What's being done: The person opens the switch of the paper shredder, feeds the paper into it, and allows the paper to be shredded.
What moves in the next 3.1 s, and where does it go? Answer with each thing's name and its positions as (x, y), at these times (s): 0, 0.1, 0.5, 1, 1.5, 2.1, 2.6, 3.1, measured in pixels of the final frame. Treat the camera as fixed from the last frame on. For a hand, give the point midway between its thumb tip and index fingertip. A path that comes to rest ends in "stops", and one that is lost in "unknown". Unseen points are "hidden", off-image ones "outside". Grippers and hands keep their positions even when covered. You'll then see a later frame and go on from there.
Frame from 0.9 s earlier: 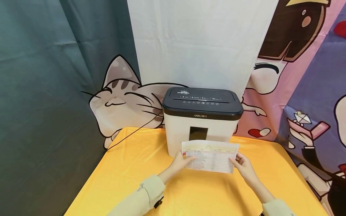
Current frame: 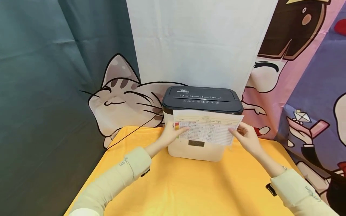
printed paper sheet: (207, 128) (207, 123) (207, 103) (208, 84) (205, 87) (206, 88) (205, 89) (204, 93)
left hand: (190, 125) (190, 121) (186, 103) (186, 83) (183, 84) (183, 87) (179, 86) (179, 92)
right hand: (229, 128) (229, 124) (232, 102) (231, 83) (228, 85) (229, 88) (230, 87) (232, 86)

